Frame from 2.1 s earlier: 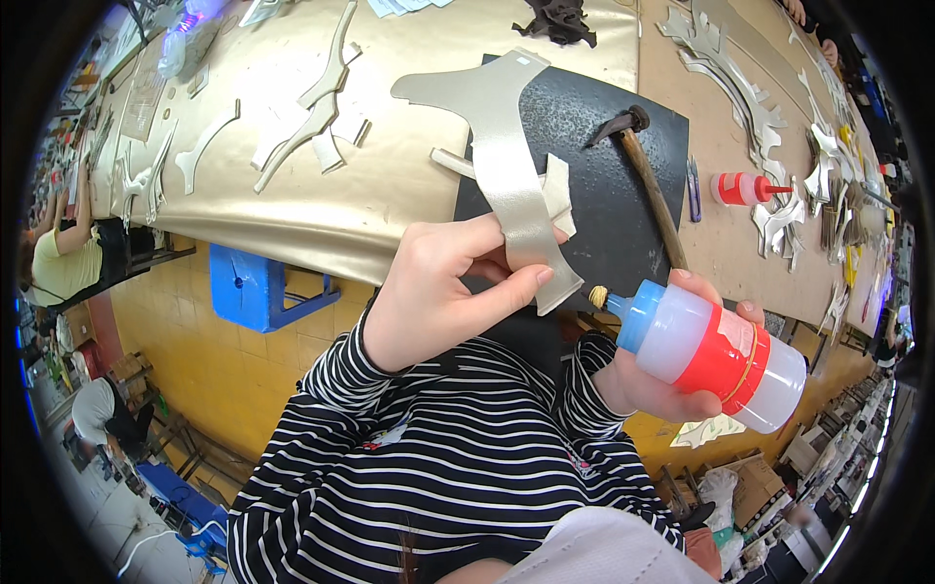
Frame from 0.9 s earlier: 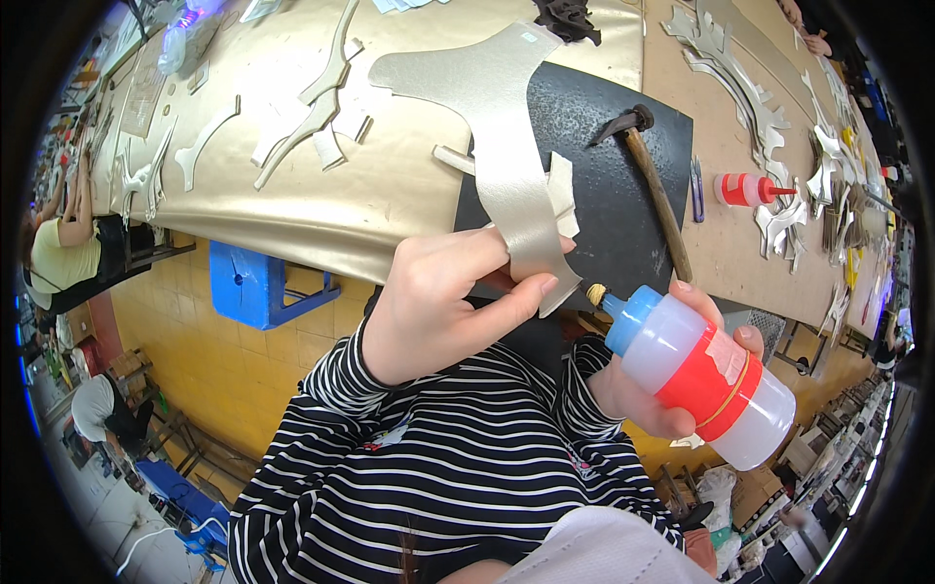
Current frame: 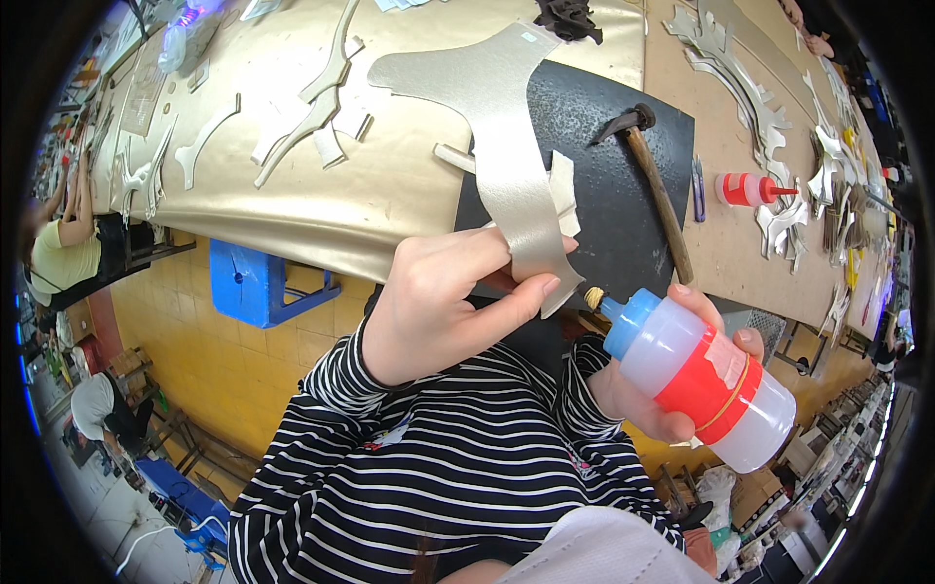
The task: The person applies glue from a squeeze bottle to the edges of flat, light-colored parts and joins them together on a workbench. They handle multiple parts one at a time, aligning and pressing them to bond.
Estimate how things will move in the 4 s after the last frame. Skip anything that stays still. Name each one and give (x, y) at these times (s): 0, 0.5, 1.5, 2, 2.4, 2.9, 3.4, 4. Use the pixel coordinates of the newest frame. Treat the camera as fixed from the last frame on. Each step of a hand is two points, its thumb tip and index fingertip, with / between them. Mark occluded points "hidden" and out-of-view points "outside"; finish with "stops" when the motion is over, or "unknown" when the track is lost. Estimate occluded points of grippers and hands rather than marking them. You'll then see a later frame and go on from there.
glue squeeze bottle with blue cap and red label: (698, 377) (694, 379) (685, 382) (672, 385) (682, 352) (703, 334) (669, 338) (701, 281)
large Y-shaped metallic leather piece: (505, 139) (506, 140) (505, 141) (500, 143) (485, 143) (485, 147) (468, 146) (136, 183)
left hand: (542, 283)/(556, 239) (540, 279)/(558, 241) (539, 276)/(557, 236) (536, 275)/(550, 233) (528, 266)/(536, 222) (532, 264)/(539, 222) (524, 261)/(530, 216) (203, 139)/(205, 125)
right hand: (649, 450)/(755, 338) (657, 446)/(754, 336) (644, 469)/(721, 324) (643, 471)/(696, 317) (683, 438)/(725, 306) (717, 382)/(743, 286) (680, 393)/(700, 277) (744, 288)/(714, 245)

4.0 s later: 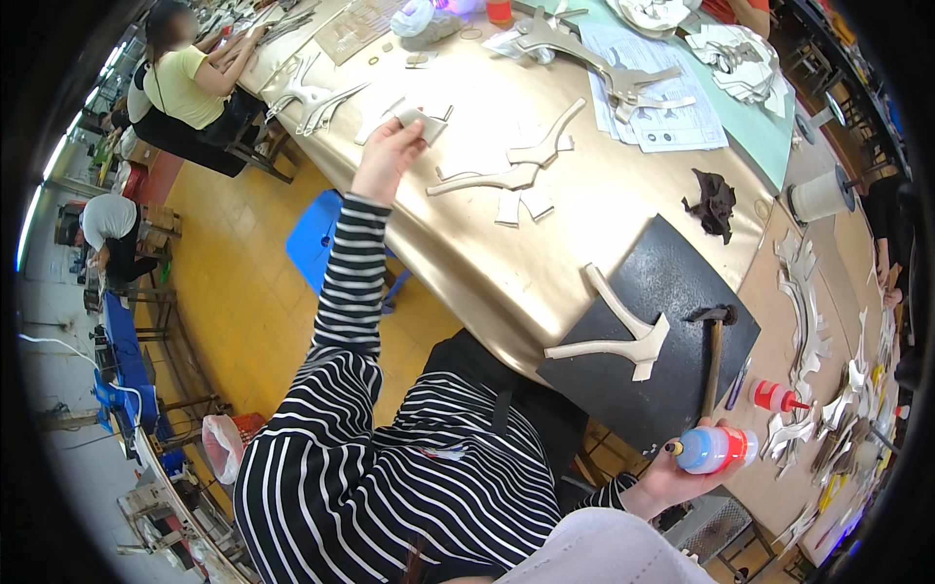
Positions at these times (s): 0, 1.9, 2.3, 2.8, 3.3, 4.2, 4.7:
glue squeeze bottle with blue cap and red label: (713, 448) (698, 468) (726, 496) (724, 486) (716, 488) (701, 487) (705, 480)
curved cream leather piece: (621, 347) (636, 360) (647, 398) (650, 385) (651, 388) (651, 381) (639, 372)
left hand: (418, 120)/(423, 111) (631, 379)/(646, 350) (637, 416)/(661, 380) (635, 399)/(634, 393) (635, 403)/(635, 394) (637, 394)/(635, 386) (640, 377)/(654, 362)
right hand: (742, 462)/(733, 426) (726, 490)/(715, 446) (739, 529)/(758, 476) (725, 516)/(759, 470) (710, 515)/(758, 483) (674, 528)/(747, 469) (697, 536)/(741, 446)

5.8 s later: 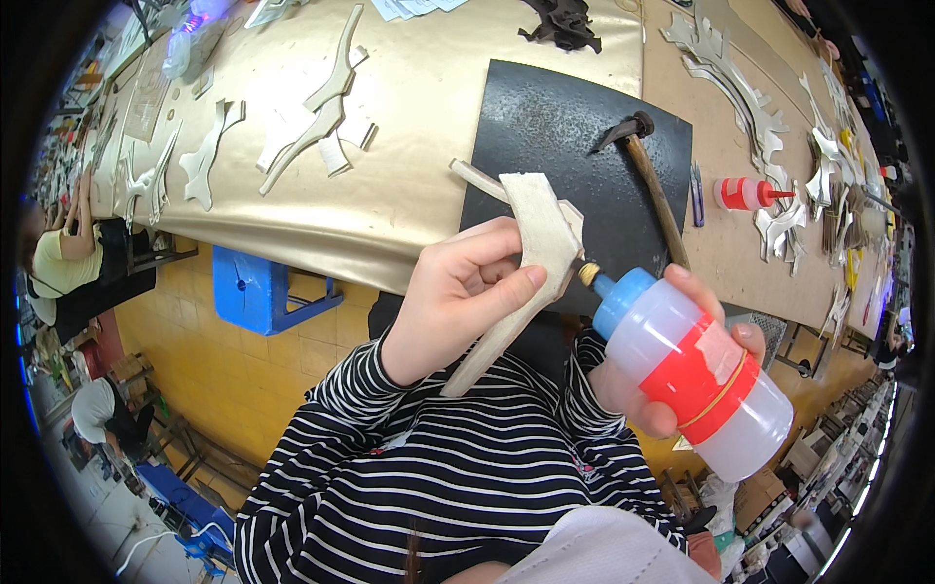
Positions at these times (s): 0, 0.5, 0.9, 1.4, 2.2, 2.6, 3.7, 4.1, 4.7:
glue squeeze bottle with blue cap and red label: (692, 371) (684, 285) (625, 289) (636, 292) (670, 325) (678, 333) (614, 313) (623, 316) (673, 311)
curved cream leather piece: (544, 255) (501, 227) (500, 204) (487, 193) (177, 244) (176, 242) (488, 234) (500, 253) (393, 231)
left hand: (539, 277)/(555, 233) (514, 231)/(527, 201) (513, 215)/(501, 208) (499, 200)/(490, 195) (355, 173)/(358, 136) (324, 186)/(352, 127) (517, 243)/(504, 215) (521, 244)/(530, 220) (410, 170)/(439, 155)
right hand: (679, 459)/(753, 314) (745, 295)/(667, 205) (695, 281)/(595, 207) (699, 293)/(602, 224) (694, 333)/(678, 322) (699, 340)/(679, 323) (683, 323)/(575, 235) (691, 329)/(591, 236) (721, 326)/(634, 231)

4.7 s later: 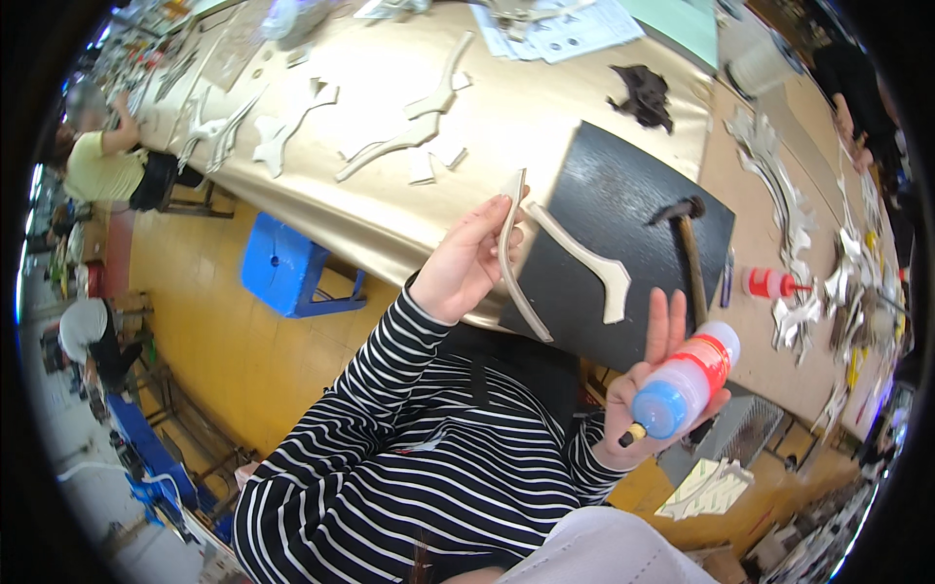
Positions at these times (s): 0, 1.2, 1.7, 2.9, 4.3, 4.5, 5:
glue squeeze bottle with blue cap and red label: (687, 380) (660, 348) (702, 376) (681, 312) stops
curved cream leather piece: (505, 248) (292, 118) stops
curved cream leather piece: (606, 272) (606, 272) (607, 272) hidden hidden hidden (432, 170)
curved cream leather piece: (713, 480) hidden hidden (733, 468) (721, 465) (724, 468) (768, 519)
large Y-shaped metallic leather piece: hidden hidden hidden (424, 151) (539, 202) (532, 219) (527, 240)
left hand: (500, 200)/(525, 194) (310, 104)/(296, 108) (594, 283)/(604, 251) (403, 147)/(400, 129) (520, 207)/(541, 179) (517, 218)/(538, 194) (537, 247)/(563, 230)
right hand: (734, 388)/(674, 299) (696, 348)/(664, 306) (739, 395)/(711, 336) (715, 470)/(721, 473) (720, 469)/(720, 476) (717, 469)/(718, 476) (754, 517)/(769, 507)

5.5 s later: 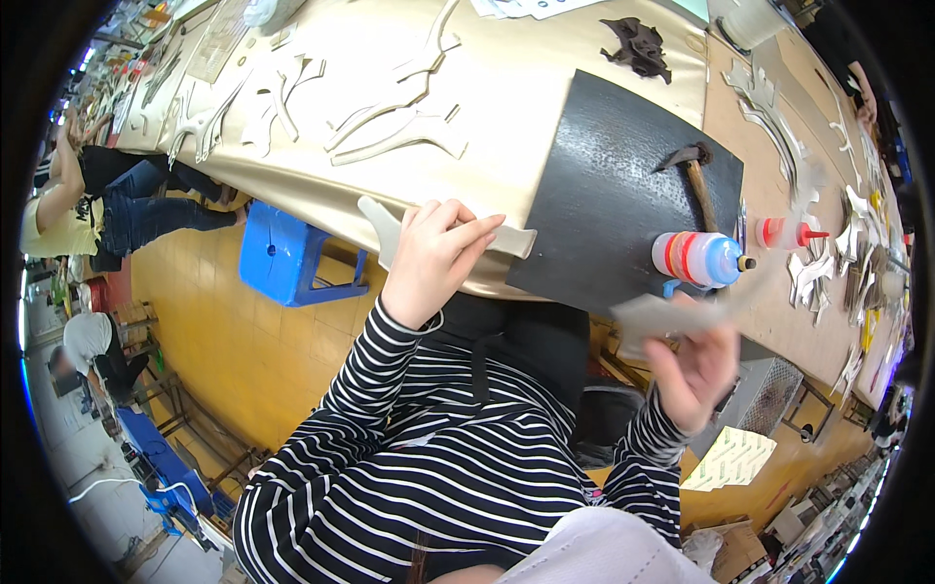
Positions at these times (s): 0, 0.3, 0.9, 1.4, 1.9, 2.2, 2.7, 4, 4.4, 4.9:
curved cream leather piece: (654, 317) (594, 210) (597, 230) (597, 230) (589, 222) stops
large Y-shaped metallic leather piece: (438, 231) (473, 199) stops
left hand: (489, 238)/(501, 219) (531, 213)/(545, 197) (553, 224)/(561, 200) (547, 223)/(560, 204) (550, 223)/(562, 200) (550, 224)/(565, 197) (550, 224)/(564, 197) (552, 226)/(562, 206) (549, 230)/(560, 206) (548, 232)/(563, 208)
right hand: (647, 340)/(672, 308) (595, 231)/(595, 201) (598, 246)/(609, 205) (594, 235)/(600, 217) (585, 223)/(590, 210) (583, 222)/(590, 208) (583, 221)/(590, 209) (587, 216)/(593, 206) (589, 210)/(593, 202) (587, 205)/(605, 189)

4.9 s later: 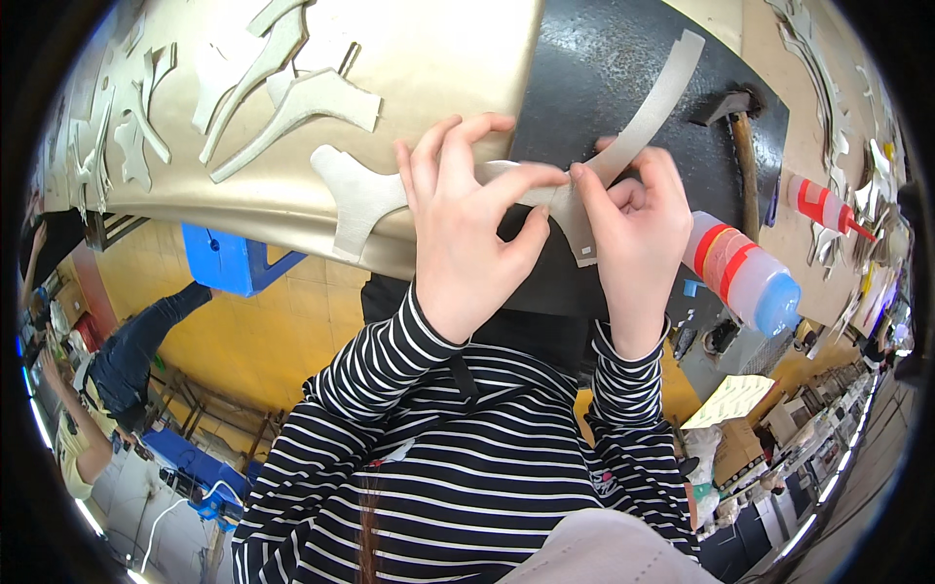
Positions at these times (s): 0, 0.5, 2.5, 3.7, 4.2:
large Y-shaped metallic leather piece: (409, 190) (425, 200) (416, 193) stops
hammer with wooden handle: (745, 158) (745, 158) (625, 254) (734, 438) (634, 237)
left hand: (527, 214)/(548, 179) (485, 372)/(518, 353) (501, 210)/(526, 193) stops
right hand: (584, 171)/(610, 143) (807, 524)/(838, 523) (648, 315)/(666, 268) (672, 372)/(716, 334) (650, 304)/(668, 258)

